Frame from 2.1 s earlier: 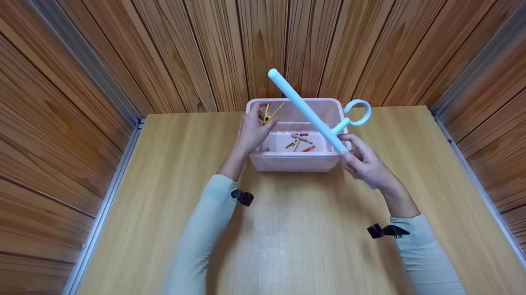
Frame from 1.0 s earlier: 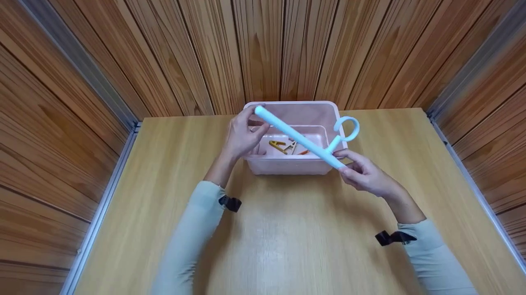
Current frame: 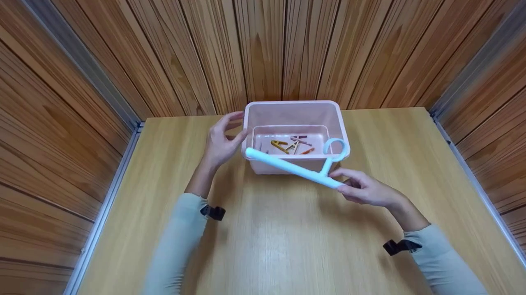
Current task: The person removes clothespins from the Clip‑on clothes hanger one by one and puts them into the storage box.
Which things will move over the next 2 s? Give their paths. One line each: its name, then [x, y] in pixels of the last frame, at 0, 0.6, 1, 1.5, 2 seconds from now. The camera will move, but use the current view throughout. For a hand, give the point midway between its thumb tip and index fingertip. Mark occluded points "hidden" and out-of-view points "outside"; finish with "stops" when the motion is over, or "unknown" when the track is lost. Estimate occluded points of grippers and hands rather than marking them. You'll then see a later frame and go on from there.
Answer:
light blue plastic clothes hanger: [305, 173] [296, 190] [291, 202] [288, 212] [287, 217]
left hand: [250, 122] [237, 132] [232, 138] [226, 147] [220, 152]
right hand: [337, 186] [330, 199] [323, 207] [320, 215] [318, 219]

